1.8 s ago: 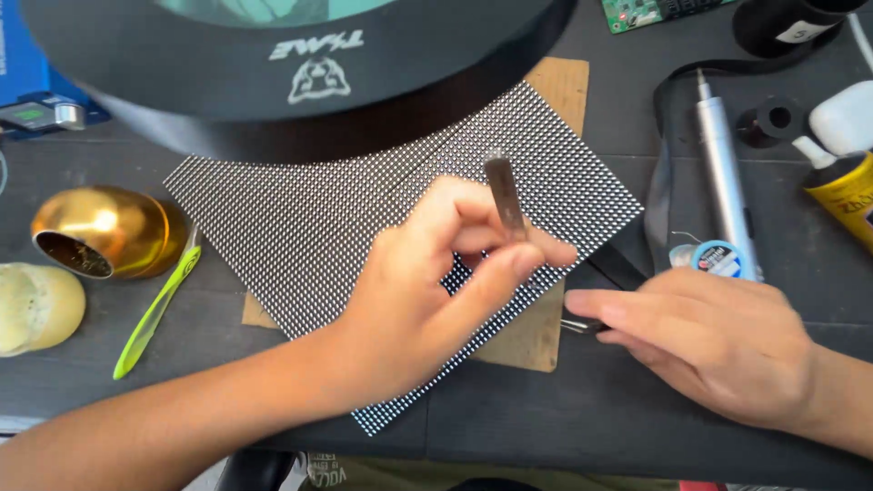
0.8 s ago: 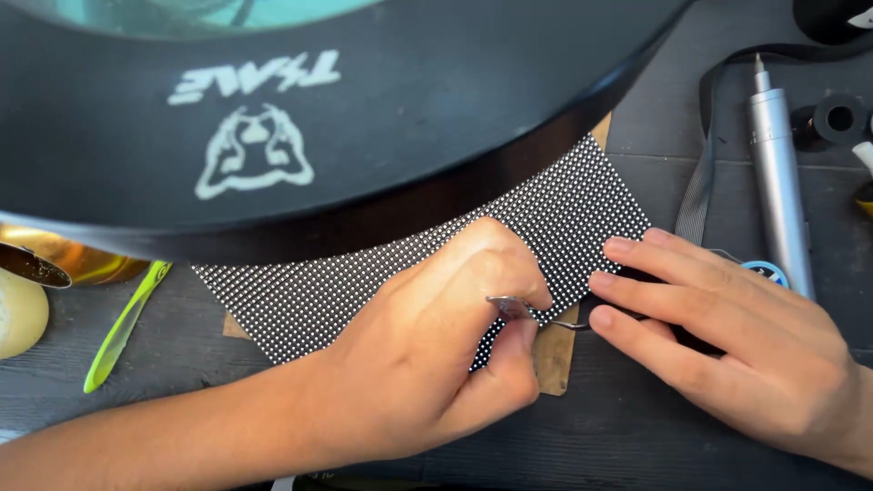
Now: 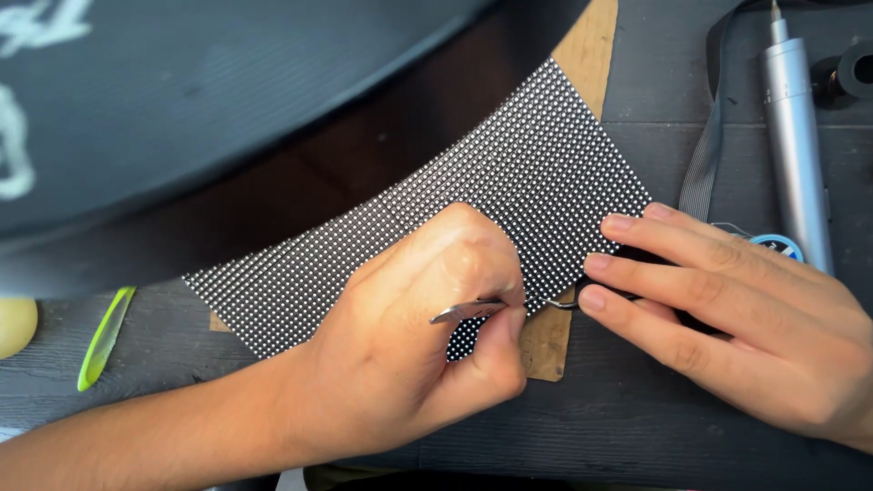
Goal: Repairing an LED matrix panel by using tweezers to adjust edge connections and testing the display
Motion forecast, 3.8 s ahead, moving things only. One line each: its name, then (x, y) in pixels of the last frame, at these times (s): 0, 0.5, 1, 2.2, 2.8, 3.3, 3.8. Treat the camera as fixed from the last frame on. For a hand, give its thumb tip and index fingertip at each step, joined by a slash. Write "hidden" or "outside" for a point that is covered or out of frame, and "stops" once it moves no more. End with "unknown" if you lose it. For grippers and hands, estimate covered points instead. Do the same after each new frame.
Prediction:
metal tweezers: (475, 310) (475, 315) (476, 346) (437, 292) (468, 255) (466, 430) hidden
left hand: (518, 296)/(516, 303) (505, 294)/(510, 297) (514, 304)/(530, 290) (482, 299)/(484, 298) (472, 274)/(501, 253) (493, 436)/(497, 407) unknown
right hand: (650, 317)/(592, 287) (642, 309)/(587, 290) (657, 318)/(590, 285) (661, 319)/(585, 285) (652, 323)/(582, 283) (639, 311)/(588, 293) (661, 338)/(616, 330)

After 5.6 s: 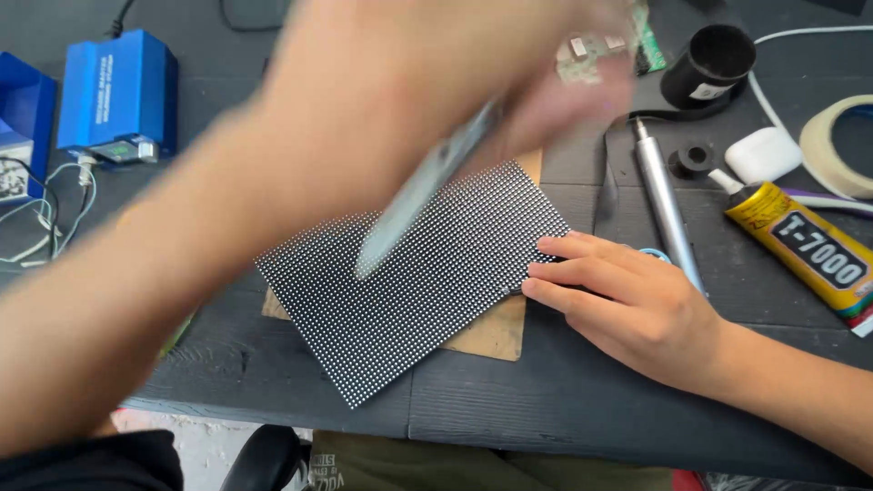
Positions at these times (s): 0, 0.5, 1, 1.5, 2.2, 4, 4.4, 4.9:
metal tweezers: hidden (424, 191) (433, 238) (429, 267) (408, 288) (405, 283) (393, 288) (404, 263)
right hand: (565, 294)/(532, 285) (540, 275)/(515, 272) (544, 283)/(517, 270) (549, 289)/(511, 267) (571, 307)/(540, 290) unknown

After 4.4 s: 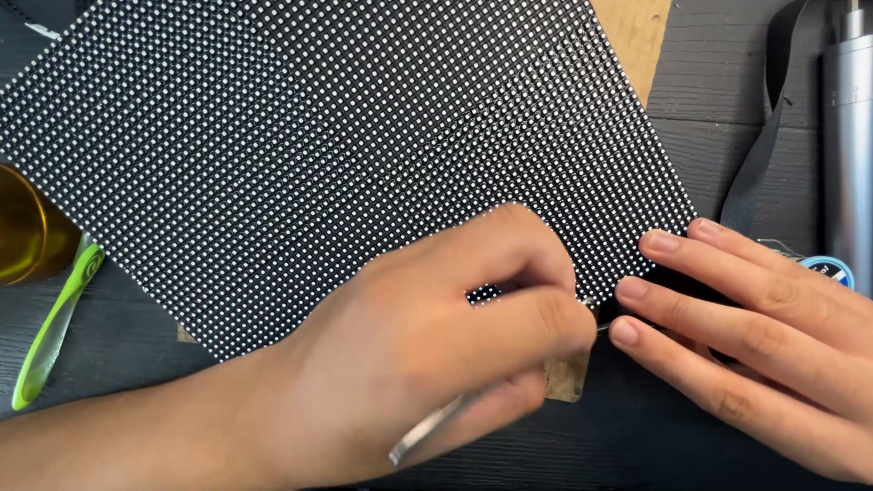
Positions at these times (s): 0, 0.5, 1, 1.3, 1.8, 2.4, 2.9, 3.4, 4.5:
metal tweezers: (447, 413) (471, 365) (469, 387) (466, 394) (460, 403) (460, 401) (456, 404) (462, 402) (457, 410)
left hand: (545, 356)/(566, 371) (547, 341)/(524, 361) (553, 355)/(525, 373) (554, 354)/(521, 378) (546, 349)/(511, 377) (543, 347)/(506, 378) (545, 346)/(513, 370) (547, 348)/(517, 376) (546, 347)/(516, 377)

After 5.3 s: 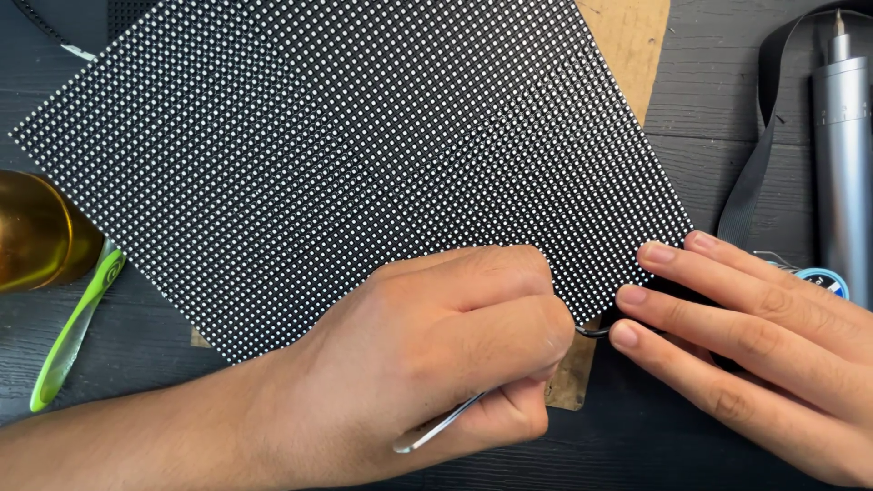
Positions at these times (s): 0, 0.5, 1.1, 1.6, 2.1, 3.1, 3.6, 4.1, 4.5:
metal tweezers: (458, 411) (455, 414) (450, 429) (451, 431) (454, 421) (462, 406) (461, 404) (469, 396) (469, 396)
left hand: (546, 351)/(512, 381) (554, 355)/(523, 378) (550, 359)/(514, 382) (545, 357)/(517, 387) (553, 360)/(521, 383) (547, 368)/(517, 385) stops

